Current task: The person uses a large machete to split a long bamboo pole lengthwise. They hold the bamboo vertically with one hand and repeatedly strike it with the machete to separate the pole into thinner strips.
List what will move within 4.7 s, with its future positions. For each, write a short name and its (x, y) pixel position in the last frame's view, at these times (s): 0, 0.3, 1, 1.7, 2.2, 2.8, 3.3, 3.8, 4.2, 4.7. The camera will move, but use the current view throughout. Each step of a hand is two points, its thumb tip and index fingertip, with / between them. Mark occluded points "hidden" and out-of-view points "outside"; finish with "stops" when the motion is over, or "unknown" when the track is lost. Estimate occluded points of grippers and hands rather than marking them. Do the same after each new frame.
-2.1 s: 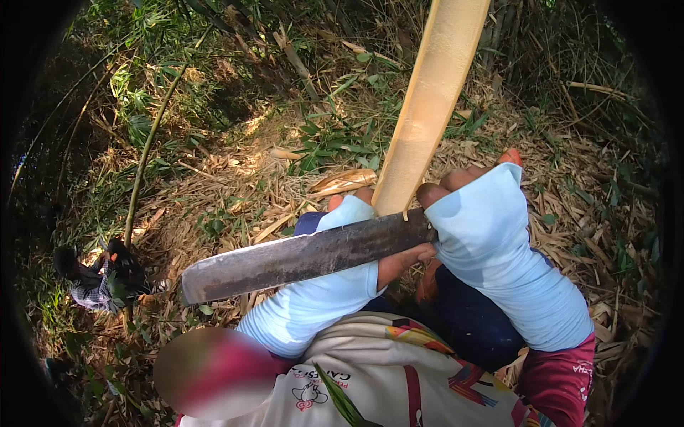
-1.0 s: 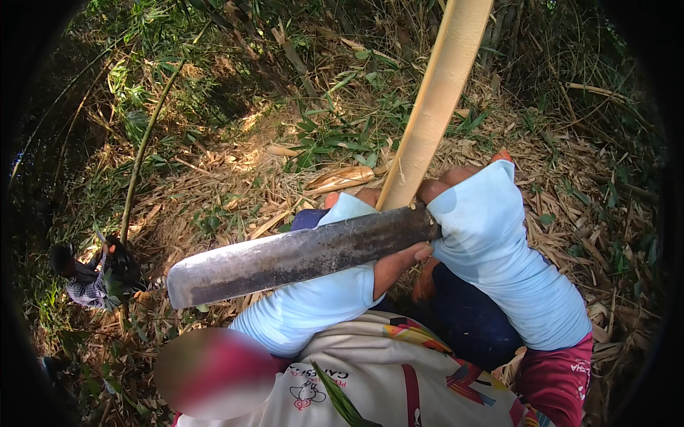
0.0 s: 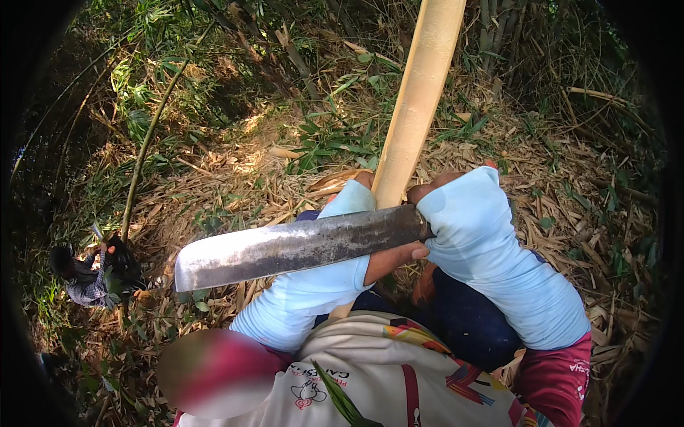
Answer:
large steel machete: (318, 244) (320, 245) (324, 243) (325, 225) (340, 181) (528, 30) (417, 41) (306, 245) (306, 250) (306, 260)
long pale split bamboo slat: (410, 128) (407, 129) (415, 130) (411, 124) (412, 126) (406, 144) (383, 132) (387, 123) (399, 121) (398, 124)
left hand: (427, 254)/(389, 183) (426, 252)/(396, 189) (427, 263)/(394, 190) (415, 239)/(384, 176) (441, 200)/(421, 171) (404, 223)/(378, 201) (392, 205)/(382, 166) (399, 264)/(380, 185) (411, 258)/(384, 194) (415, 265)/(389, 205)
right hand: (423, 223)/(425, 213) (421, 226)/(423, 212) (418, 233)/(426, 208) (427, 207)/(427, 199) (436, 177)/(447, 171) (530, 107)/(539, 100) (462, 147)/(475, 127) (420, 222)/(414, 207) (423, 213)/(421, 203) (414, 228)/(413, 218)

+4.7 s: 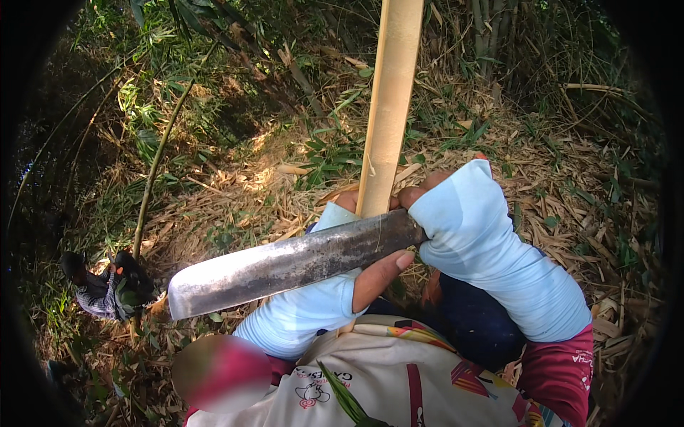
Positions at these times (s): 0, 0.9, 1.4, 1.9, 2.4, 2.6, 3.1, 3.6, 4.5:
large steel machete: (313, 257) (318, 264) (311, 271) (315, 269) (315, 269) (315, 264) (311, 260) (313, 261) (315, 250)
left hand: (409, 256)/(384, 204) (411, 258)/(389, 212) (413, 260)/(392, 212) (413, 258)/(394, 212) (415, 261)/(388, 210) (416, 251)/(400, 229) (412, 254)/(390, 213) (414, 247)/(396, 207) (414, 254)/(393, 204)
right hand: (409, 224)/(408, 216) (414, 220)/(411, 210) (407, 229)/(407, 217) (409, 233)/(408, 212) (407, 231)/(410, 217) (406, 228)/(409, 211) (407, 230)/(407, 220) (408, 245)/(406, 218) (408, 225)/(409, 216)

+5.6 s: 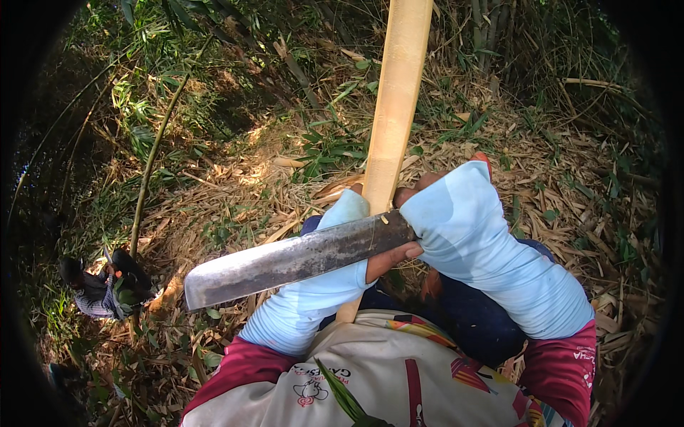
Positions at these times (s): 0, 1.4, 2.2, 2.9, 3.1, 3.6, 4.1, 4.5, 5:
large steel machete: (316, 254) (313, 245) (315, 242) (315, 244) (314, 241) (314, 245) (316, 245) (311, 231) (315, 244)
left hand: (422, 249)/(401, 210) (415, 251)/(392, 212) (413, 248)/(373, 185) (415, 242)/(384, 203) (419, 238)/(390, 193) (408, 247)/(373, 198) (415, 238)/(390, 209) (414, 239)/(381, 193) (410, 238)/(383, 204)

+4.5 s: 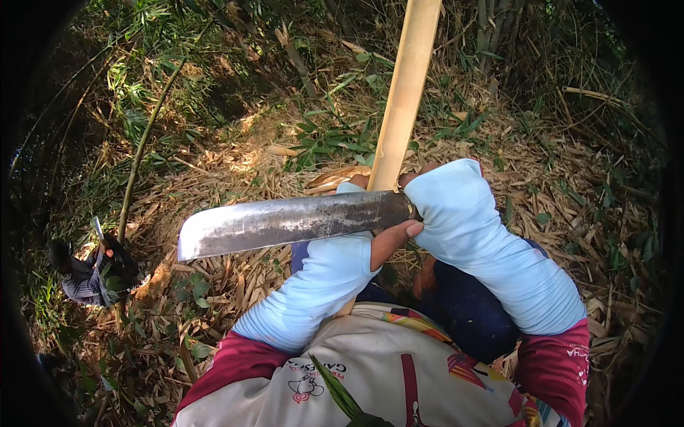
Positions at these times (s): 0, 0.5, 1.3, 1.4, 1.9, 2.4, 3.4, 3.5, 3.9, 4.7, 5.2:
large steel machete: (313, 219) (316, 233) (317, 229) (314, 221) (327, 206) (329, 166) (337, 161) (328, 199) (315, 219) (341, 165) (551, 40)
long pale split bamboo slat: (398, 128) (400, 130) (395, 128) (394, 128) (391, 132) (374, 130) (371, 130) (365, 135) (366, 138) (386, 126) (413, 139)
left hand: (420, 232)/(387, 183) (416, 231)/(390, 194) (415, 227)/(390, 212) (415, 224)/(389, 208) (404, 225)/(386, 186) (398, 219)/(368, 191) (379, 207)/(364, 176) (376, 212)/(364, 178) (386, 229)/(372, 189) (391, 220)/(374, 214) (404, 231)/(395, 210)
right hand: (411, 217)/(420, 205) (408, 221)/(416, 209) (407, 211)/(410, 192) (406, 215)/(411, 197) (414, 183)/(417, 177) (423, 162)/(418, 157) (434, 179)/(437, 167) (425, 201)/(423, 188) (411, 207)/(408, 198) (443, 160)/(437, 148) (525, 98)/(536, 96)

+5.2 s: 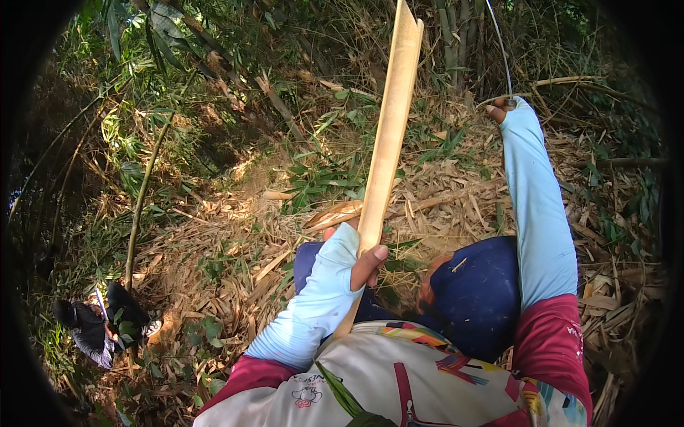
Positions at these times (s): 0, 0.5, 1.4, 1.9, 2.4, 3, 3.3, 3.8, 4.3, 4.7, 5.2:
large steel machete: (501, 45) (324, 169) (305, 266) (304, 273) (305, 275) (304, 276) (305, 278) (305, 276) (305, 277) (305, 272) (305, 279)
long pale split bamboo slat: (383, 169) (352, 171) (343, 175) (341, 179) (344, 178) (348, 176) stops
left hand: (386, 247)/(378, 232) (357, 228)/(351, 200) (384, 263)/(339, 207) (383, 268)/(334, 211) (387, 265)/(339, 218) (389, 265)/(341, 224) (390, 267)/(342, 225) (389, 265)/(342, 224) (393, 268)/(345, 225) stops
right hand: (486, 108)/(497, 103) (407, 197)/(405, 178) (383, 231)/(382, 224) (383, 255)/(377, 232) (378, 237)/(377, 234) (379, 238)/(379, 233) (378, 241)/(378, 238) (379, 246)/(381, 240) (380, 248)/(383, 243) (381, 241)/(387, 237) (381, 243)/(384, 236)

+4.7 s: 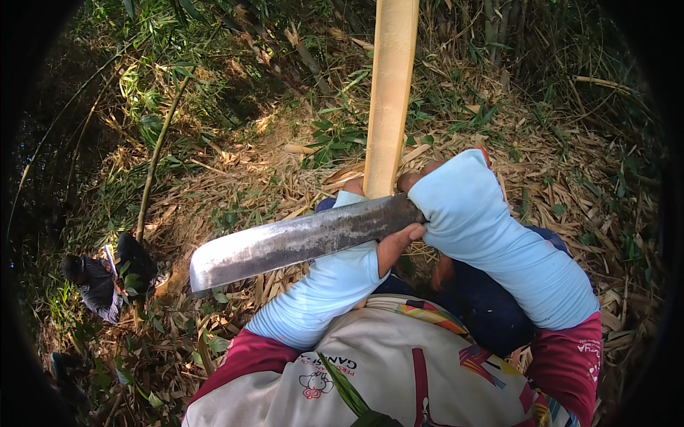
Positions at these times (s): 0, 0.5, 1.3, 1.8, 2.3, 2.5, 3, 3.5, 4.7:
large steel machete: (323, 234) (322, 242) (321, 229) (321, 238) (322, 230) (318, 226) (323, 226) (324, 220) (334, 207)
left hand: (422, 236)/(373, 185) (419, 241)/(375, 189) (419, 234)/(377, 192) (424, 234)/(382, 186) (426, 229)/(387, 174) (426, 229)/(389, 173) (419, 230)/(382, 192) (418, 221)/(384, 186) (426, 206)/(406, 188)
right hand: (414, 207)/(420, 203) (413, 209)/(417, 202) (416, 211)/(417, 200) (412, 233)/(413, 198) (415, 200)/(417, 187) (413, 205)/(414, 195) (415, 208)/(424, 201) (415, 203)/(418, 190) (414, 182)/(419, 174)

